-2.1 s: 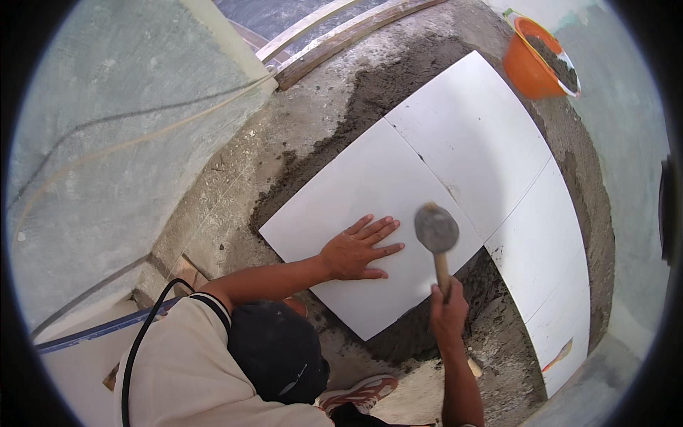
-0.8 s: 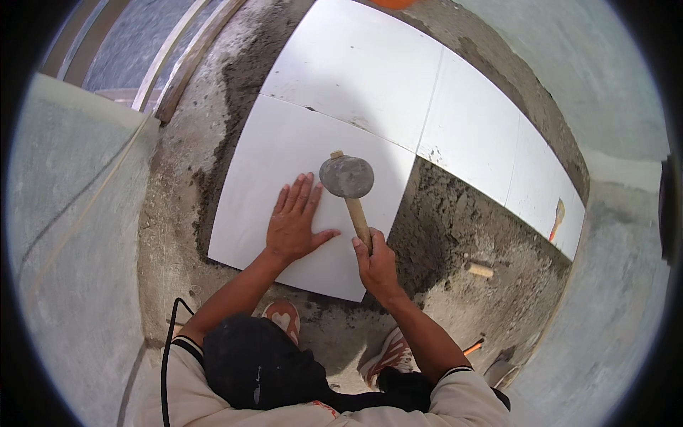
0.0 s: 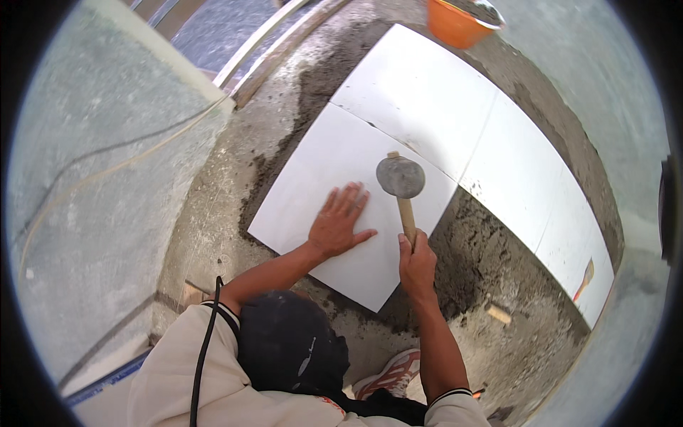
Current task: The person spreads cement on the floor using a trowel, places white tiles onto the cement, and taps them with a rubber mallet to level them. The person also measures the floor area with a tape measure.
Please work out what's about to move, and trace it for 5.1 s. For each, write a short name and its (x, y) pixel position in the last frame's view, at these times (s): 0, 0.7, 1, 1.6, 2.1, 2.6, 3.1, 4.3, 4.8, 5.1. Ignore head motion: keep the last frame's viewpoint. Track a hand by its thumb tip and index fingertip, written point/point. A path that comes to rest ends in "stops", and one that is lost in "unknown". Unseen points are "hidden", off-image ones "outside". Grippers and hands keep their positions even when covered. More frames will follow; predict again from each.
rubber mallet with wooden handle: (403, 193) (381, 178) (376, 164) (350, 206) (372, 196) (358, 192) (366, 213) (391, 262) (371, 259) (361, 242)
left hand: (373, 235)/(371, 196) (381, 246)/(385, 213) (380, 243)/(384, 209) (368, 276)/(368, 239) (369, 275)/(369, 238) (351, 285)/(351, 253) (336, 294)/(332, 262) (323, 286)/(326, 265) (315, 284)/(317, 263) (315, 283)/(317, 264)
right hand: (401, 236)/(410, 233) (390, 213)/(402, 211) (387, 207)/(396, 209) (367, 244)/(378, 237) (369, 233)/(380, 229) (366, 239)/(378, 236) (356, 252)/(368, 244) (406, 293)/(420, 288) (380, 291)/(394, 283) (369, 279)/(385, 278)

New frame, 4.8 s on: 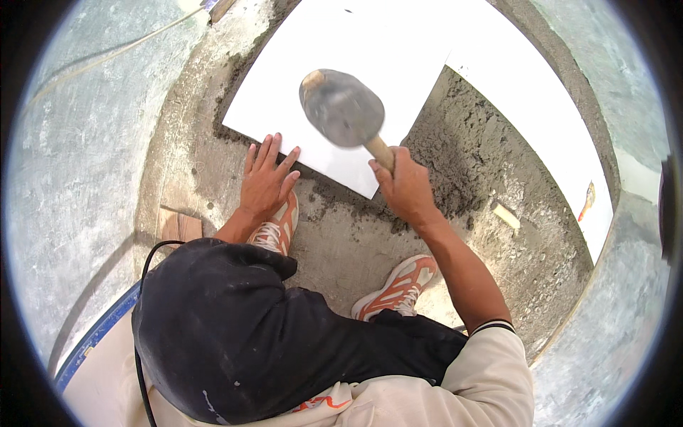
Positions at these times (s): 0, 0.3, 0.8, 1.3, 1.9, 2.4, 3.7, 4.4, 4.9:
rubber mallet with wooden handle: (357, 126) (345, 110) (399, 102) (395, 107) (360, 57) (366, 58) (352, 56) (371, 47) (328, 68)
left hand: (296, 173)/(298, 148) (296, 173)/(298, 150) (351, 128)/(344, 94) (355, 130)/(348, 93) (360, 109)/(351, 76) (361, 108)/(350, 77) (351, 119)/(343, 91) (347, 141)/(336, 106) (345, 144)/(334, 108)
right hand: (372, 162)/(388, 157) (358, 151)/(376, 152) (398, 148)/(410, 146) (400, 145)/(411, 147) (375, 98)/(385, 100) (367, 87)/(380, 86) (348, 91)/(362, 94) (359, 99)/(373, 100) (347, 107)/(360, 105)

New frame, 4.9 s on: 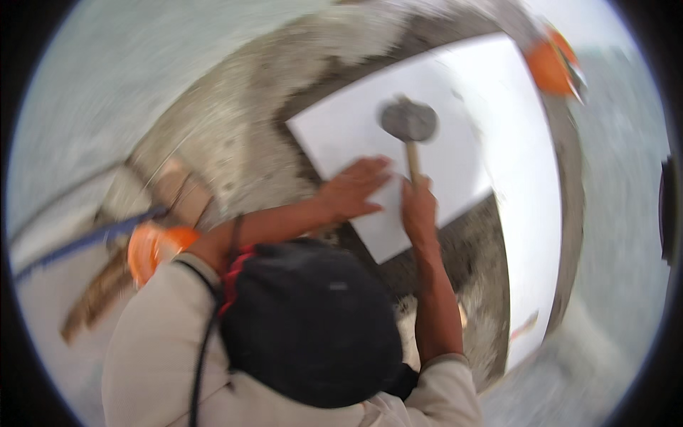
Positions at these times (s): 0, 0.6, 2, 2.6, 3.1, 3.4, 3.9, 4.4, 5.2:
rubber mallet with wooden handle: (410, 137) (445, 156) (439, 238) (431, 254) (430, 288) (436, 279) (427, 198) (399, 172) (440, 140)
left hand: (382, 209)/(392, 173) (402, 180)/(414, 144) (398, 159)/(414, 138) (371, 166)/(383, 149) (269, 136)/(270, 124) (304, 177)/(308, 165) (345, 223)/(354, 199) (343, 219)/(351, 197) (420, 193)/(436, 172)
right hand: (405, 184)/(413, 185) (428, 198)/(427, 197) (425, 277)/(431, 271) (406, 288)/(418, 287) (414, 314)/(421, 313) (418, 307)/(425, 305) (409, 242)/(414, 235) (399, 218)/(407, 217) (436, 183)/(438, 181)

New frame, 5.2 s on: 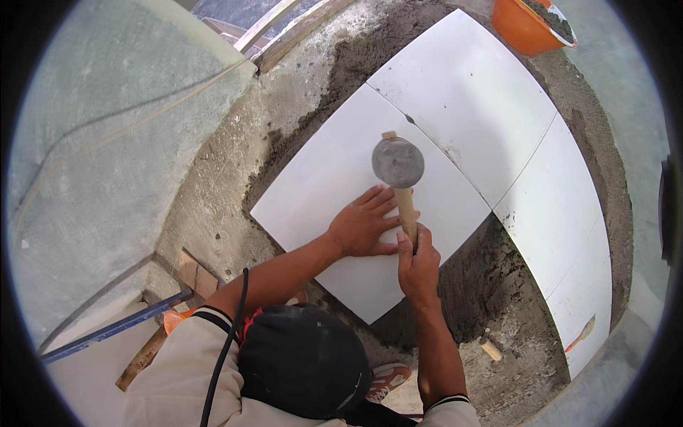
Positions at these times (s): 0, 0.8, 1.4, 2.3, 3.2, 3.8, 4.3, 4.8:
rubber mallet with wooden handle: (401, 181) (386, 165) (431, 234) (432, 253) (474, 287) (439, 233) (430, 224) (402, 202)
left hand: (399, 243)/(414, 214) (392, 241)/(404, 211) (392, 247)/(399, 194) (398, 243)/(408, 197) (383, 123)/(390, 108) (353, 85)/(367, 72) (360, 233)/(365, 212) (375, 272)/(382, 230)
right hand: (403, 235)/(412, 228) (396, 219)/(406, 214) (426, 277)/(437, 271) (411, 294)/(415, 289) (427, 317)/(426, 310) (398, 277)/(400, 275) (399, 273)/(406, 270) (384, 256)/(396, 251)

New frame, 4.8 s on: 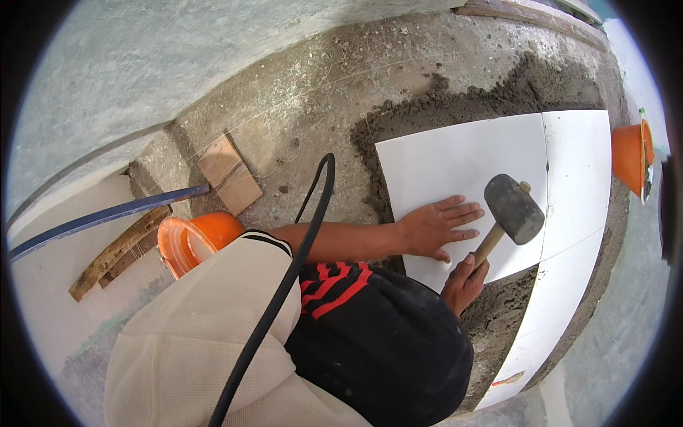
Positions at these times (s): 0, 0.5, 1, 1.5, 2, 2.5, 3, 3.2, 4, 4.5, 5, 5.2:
rubber mallet with wooden handle: (505, 222) (504, 248) (468, 294) (471, 282) (469, 283) (490, 310) (468, 312) (452, 321) (458, 340) (460, 299) (472, 304) (467, 297)
left hand: (448, 263)/(476, 232) (448, 257)/(475, 230) (458, 242)/(490, 204) (455, 244)/(486, 207) (456, 245)/(487, 205) (445, 244)/(474, 220) (380, 270)/(406, 262) (376, 237)/(391, 213) (367, 257)/(376, 242) (396, 270)/(416, 256) stops
right hand: (469, 256)/(470, 253) (478, 286)/(482, 284) (444, 323)/(453, 316) (452, 313)/(465, 303) (453, 311)/(465, 303) (460, 333)/(464, 324) (434, 332)/(443, 331) (423, 336)/(431, 334) (425, 348)/(431, 347) (437, 326)/(457, 314) (443, 322)/(464, 312) (444, 321)/(465, 310)

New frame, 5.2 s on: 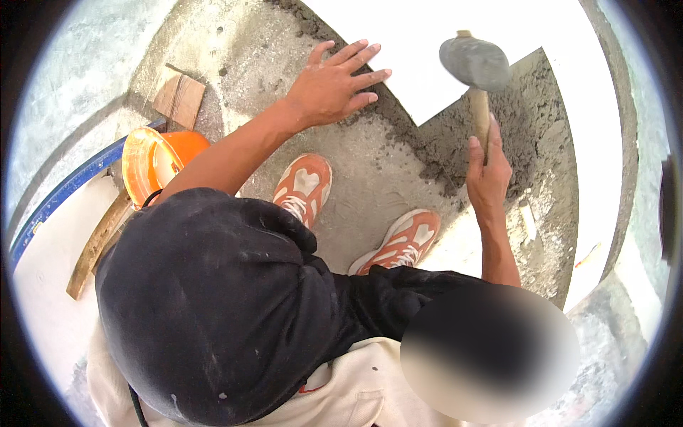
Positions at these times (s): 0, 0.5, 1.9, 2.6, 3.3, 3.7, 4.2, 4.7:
rubber mallet with wooden handle: (477, 83) (475, 85) (465, 125) (393, 198) (393, 198) (393, 198) (393, 198) hidden
trowel with wooden handle: (529, 221) (529, 221) (529, 221) (529, 221) (530, 241) (490, 186) (513, 205) (570, 183)
left hand: (372, 91)/(387, 68) (372, 91)/(388, 69) (350, 69)/(348, 42) (313, 75)/(322, 60) (329, 191)/(337, 178) (330, 191)/(334, 176) (325, 190)/(328, 178) (339, 190)/(344, 180)
right hand: (474, 140)/(491, 113) (474, 139)/(488, 120) (450, 173)/(460, 165) (507, 200)/(504, 205) (539, 246)/(533, 247) (516, 223)/(513, 224) (510, 199)/(503, 201) (542, 212)/(559, 208)

